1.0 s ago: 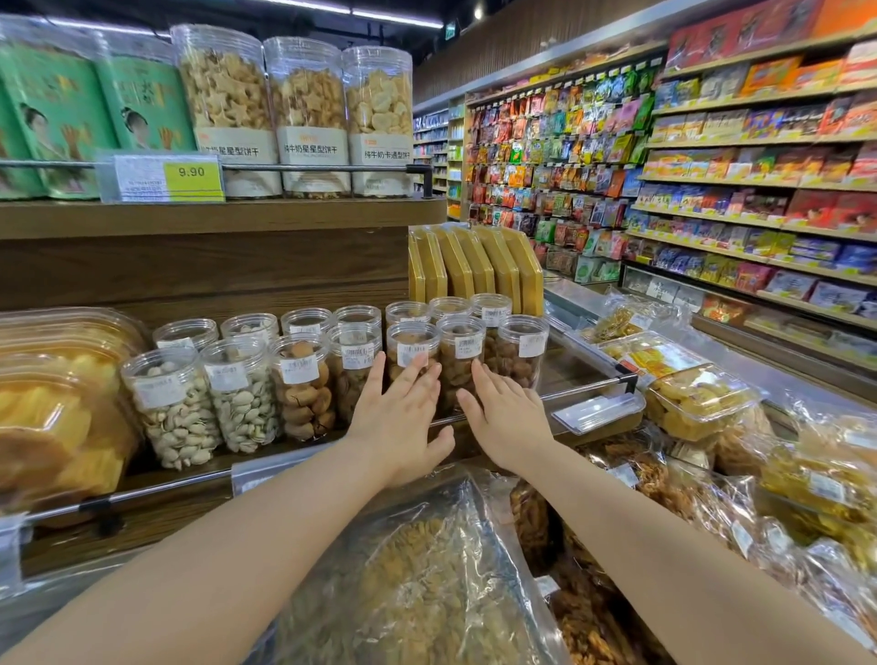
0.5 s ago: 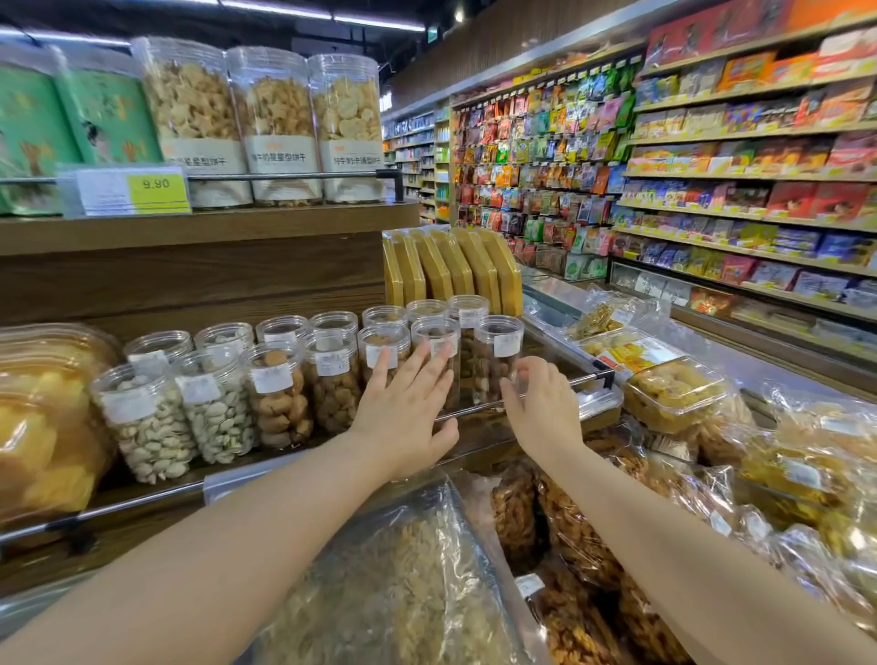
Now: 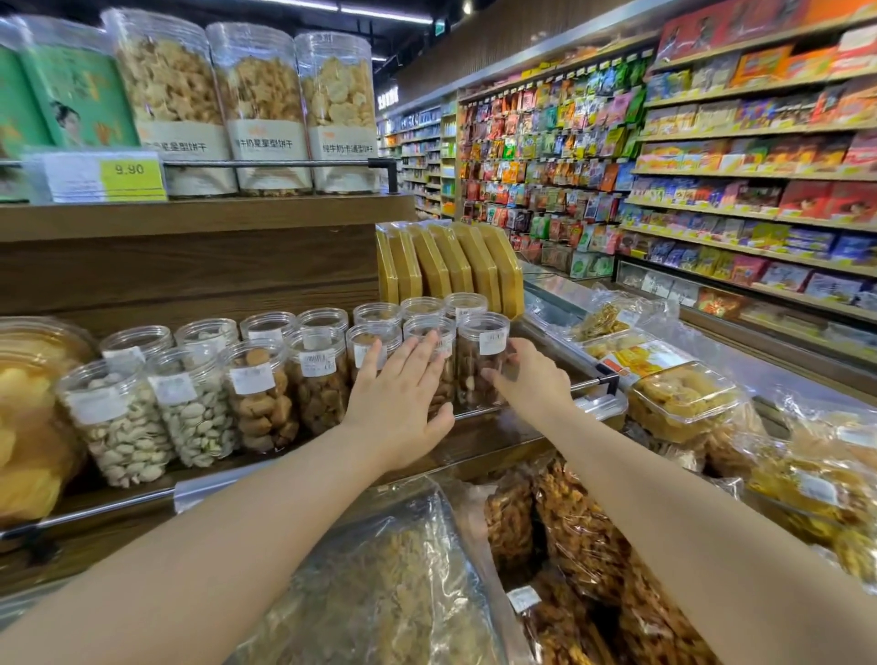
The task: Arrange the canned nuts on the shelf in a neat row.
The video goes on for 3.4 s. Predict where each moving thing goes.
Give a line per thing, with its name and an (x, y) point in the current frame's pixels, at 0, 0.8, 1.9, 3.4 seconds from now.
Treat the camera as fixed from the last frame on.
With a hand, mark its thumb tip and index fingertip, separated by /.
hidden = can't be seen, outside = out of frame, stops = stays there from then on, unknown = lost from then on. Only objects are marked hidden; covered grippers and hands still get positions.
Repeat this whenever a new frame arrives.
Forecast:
left hand: (453, 393)/(445, 337) (377, 412)/(351, 346) (371, 418)/(348, 368) (252, 421)/(193, 367)
right hand: (484, 365)/(507, 341) (501, 313)/(486, 322) (511, 271)/(485, 305) (452, 366)/(502, 331)

